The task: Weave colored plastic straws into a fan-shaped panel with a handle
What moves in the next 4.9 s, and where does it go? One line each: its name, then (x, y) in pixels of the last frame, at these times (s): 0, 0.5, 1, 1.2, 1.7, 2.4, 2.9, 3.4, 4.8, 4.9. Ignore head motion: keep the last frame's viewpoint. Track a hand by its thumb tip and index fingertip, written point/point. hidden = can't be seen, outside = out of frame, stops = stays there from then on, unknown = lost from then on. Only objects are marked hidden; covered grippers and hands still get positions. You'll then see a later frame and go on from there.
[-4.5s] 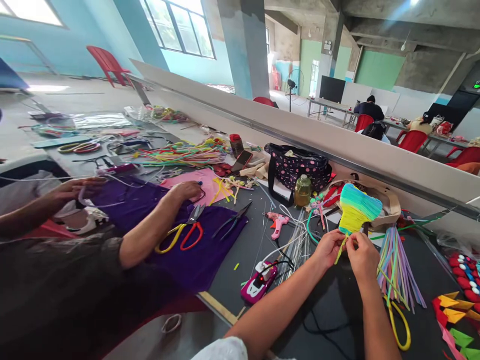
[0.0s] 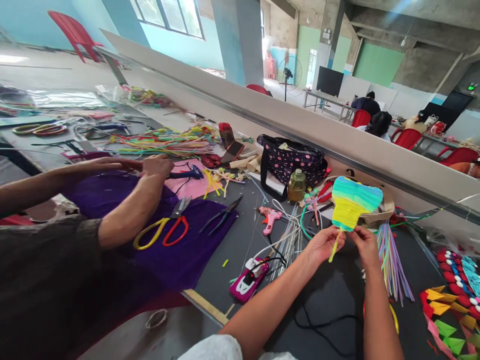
woven yellow and turquoise fan with handle: (352, 204) (344, 198) (357, 199) (359, 200) (363, 202) (367, 212) (370, 217) (376, 223) (350, 236) (348, 233)
left hand: (341, 234)/(339, 226) (340, 226)/(337, 222) (346, 230)/(345, 225) (349, 231)/(348, 225) (351, 234)/(349, 227) (350, 240)/(350, 235) (354, 249)/(353, 242) (356, 260)/(357, 250) (341, 278)/(337, 272) (338, 276)/(335, 269)
right hand: (349, 231)/(347, 231) (347, 232)/(346, 230) (352, 229)/(351, 227) (352, 228)/(353, 228) (353, 231)/(354, 233) (354, 241)/(354, 243) (357, 248)/(358, 245) (359, 255)/(361, 251) (348, 276)/(343, 274) (346, 273)/(341, 272)

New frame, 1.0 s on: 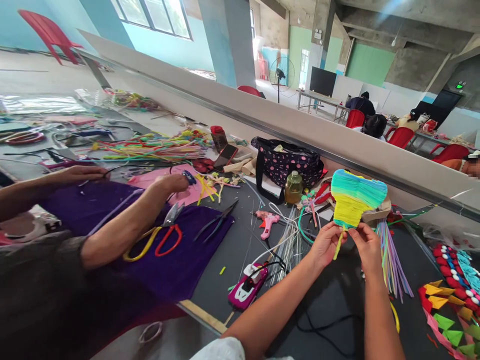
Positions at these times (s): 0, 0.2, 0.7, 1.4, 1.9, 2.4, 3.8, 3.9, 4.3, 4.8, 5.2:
woven yellow and turquoise fan with handle: (354, 199) (357, 201) (361, 202) (365, 211) (368, 217) (374, 223) (348, 237) (347, 233) (336, 229) (335, 219) (374, 230)
left hand: (345, 230)/(343, 225) (347, 231)/(347, 226) (350, 234)/(347, 227) (349, 240)/(349, 235) (354, 249)/(352, 242) (356, 260)/(356, 250) (341, 279)/(337, 273) (339, 277)/(335, 270) (331, 271)/(328, 265) (331, 260)/(331, 259) (347, 261)/(352, 257)
right hand: (350, 229)/(350, 228) (351, 229)/(351, 229) (352, 231)/(352, 233) (353, 241)/(353, 243) (356, 248)/(357, 245) (359, 254)/(360, 251) (348, 277)/(343, 274) (346, 274)/(341, 273) (339, 263)/(334, 265) (333, 262)/(331, 257) (349, 256)/(347, 252)

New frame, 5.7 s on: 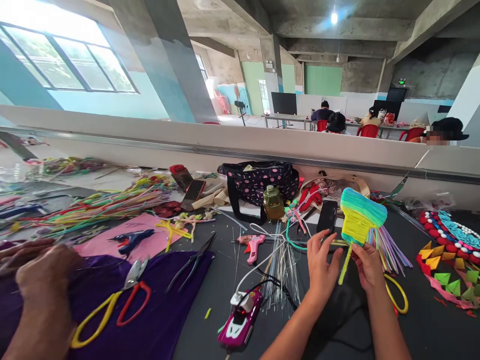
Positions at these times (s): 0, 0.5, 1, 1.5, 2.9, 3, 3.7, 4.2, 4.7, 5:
woven yellow and turquoise fan with handle: (359, 219) (353, 220) (337, 221) (331, 223) (336, 220) (337, 220) (342, 218) (349, 218) (329, 223) (325, 223)
long yellow-green pipe cleaner: hidden hidden hidden hidden hidden hidden (311, 279) (347, 311) (332, 315) (345, 313)
left hand: (342, 250)/(340, 238) (347, 244)/(345, 253) (340, 249)/(341, 258) (333, 250)/(337, 257) (337, 253)/(338, 258) (338, 254)/(340, 260) (346, 261)/(353, 262) (335, 254)/(337, 250) (334, 252)/(335, 250) (331, 250)/(332, 248)
right hand: (351, 244)/(350, 241) (349, 249)/(346, 246) (346, 252)/(344, 254) (340, 253)/(340, 254) (344, 248)/(346, 253) (344, 249)/(346, 253) (347, 248)/(347, 252) (344, 250)/(343, 252) (334, 254)/(335, 256) (333, 255)/(335, 253)

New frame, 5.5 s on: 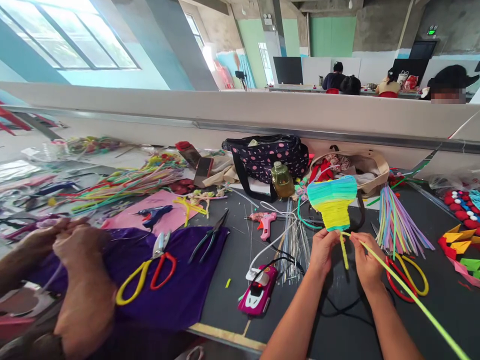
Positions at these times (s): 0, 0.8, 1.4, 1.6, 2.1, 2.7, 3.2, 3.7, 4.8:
woven yellow and turquoise fan with handle: (334, 204) (334, 204) (338, 208) (338, 208) (336, 208) (327, 211) (327, 212) (323, 212) (322, 212)
long yellow-green pipe cleaner: (405, 288) (408, 242) (407, 246) (405, 249) (404, 276) (405, 236) (387, 221) (388, 226) (361, 243)
left hand: (341, 232)/(340, 230) (346, 235)/(347, 231) (348, 235)/(349, 234) (348, 235)/(348, 234) (347, 235)/(347, 234) (347, 238)/(346, 235) (348, 240)/(346, 233) (344, 237)/(344, 236) (354, 243)/(352, 233)
right hand: (354, 240)/(350, 238) (359, 232)/(358, 232) (349, 238)/(349, 238) (349, 238)/(349, 240) (350, 236)/(349, 241) (348, 238)/(348, 243) (349, 237)/(350, 244) (359, 234)/(356, 231) (356, 246)/(356, 245)

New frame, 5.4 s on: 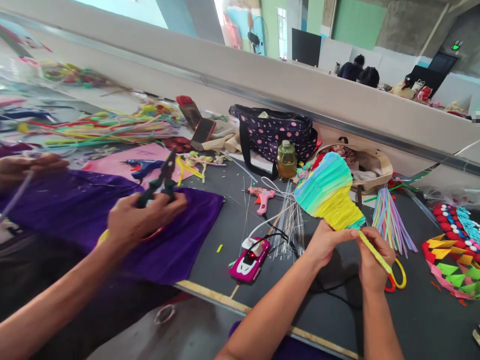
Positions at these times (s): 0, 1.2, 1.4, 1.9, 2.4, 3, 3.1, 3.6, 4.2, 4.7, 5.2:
woven yellow and turquoise fan with handle: (331, 196) (326, 194) (328, 196) (321, 194) (310, 194) (316, 194) (318, 194) (323, 197) (311, 192) (305, 193) (315, 193)
long yellow-green pipe cleaner: (364, 235) (385, 249) (361, 230) (356, 231) (347, 224) (346, 230) (395, 261) (353, 231) (344, 230) (339, 225) (347, 229)
left hand: (360, 234)/(355, 219) (353, 230)/(349, 217) (353, 233)/(351, 222) (350, 230)/(346, 221) (346, 218)/(340, 213) (343, 219)/(341, 211) (345, 222)/(342, 212) (345, 234)/(345, 222) (342, 225)/(339, 220) (339, 215)/(337, 213) (342, 226)/(340, 216)
right hand: (358, 235)/(358, 238) (362, 233)/(357, 234) (363, 230)/(358, 234) (352, 227)/(353, 230) (345, 229)/(345, 230) (347, 234)/(343, 234) (350, 234)/(345, 234) (356, 231)/(353, 233) (343, 229)/(343, 231) (337, 232)/(336, 232) (352, 230)/(348, 231)

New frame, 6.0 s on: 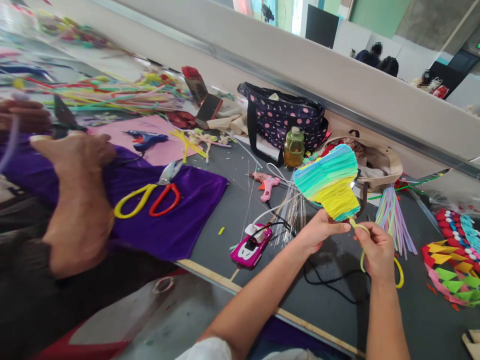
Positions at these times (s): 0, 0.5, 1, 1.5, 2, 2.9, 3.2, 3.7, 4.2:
woven yellow and turquoise fan with handle: (332, 186) (349, 179) (347, 179) (373, 185) (374, 185) (378, 184) (374, 185) (387, 185) (365, 193)
long yellow-green pipe cleaner: (363, 229) (351, 262) (361, 241) (362, 226) (365, 225) (365, 226) (381, 228) (367, 225) (369, 234)
left hand: (356, 230)/(355, 217) (361, 224)/(356, 221) (358, 218)/(355, 219) (359, 222)/(359, 223) (363, 236)/(365, 225) (364, 233)/(365, 224) (365, 231)/(362, 227) (372, 234)/(359, 225) (374, 234)/(371, 224)
right hand: (356, 229)/(355, 230) (358, 230)/(357, 229) (357, 229)/(354, 228) (366, 228)/(363, 229) (372, 227)/(368, 229) (371, 227)/(368, 227) (374, 228)/(370, 228) (368, 229)/(365, 227) (367, 237)/(365, 237)

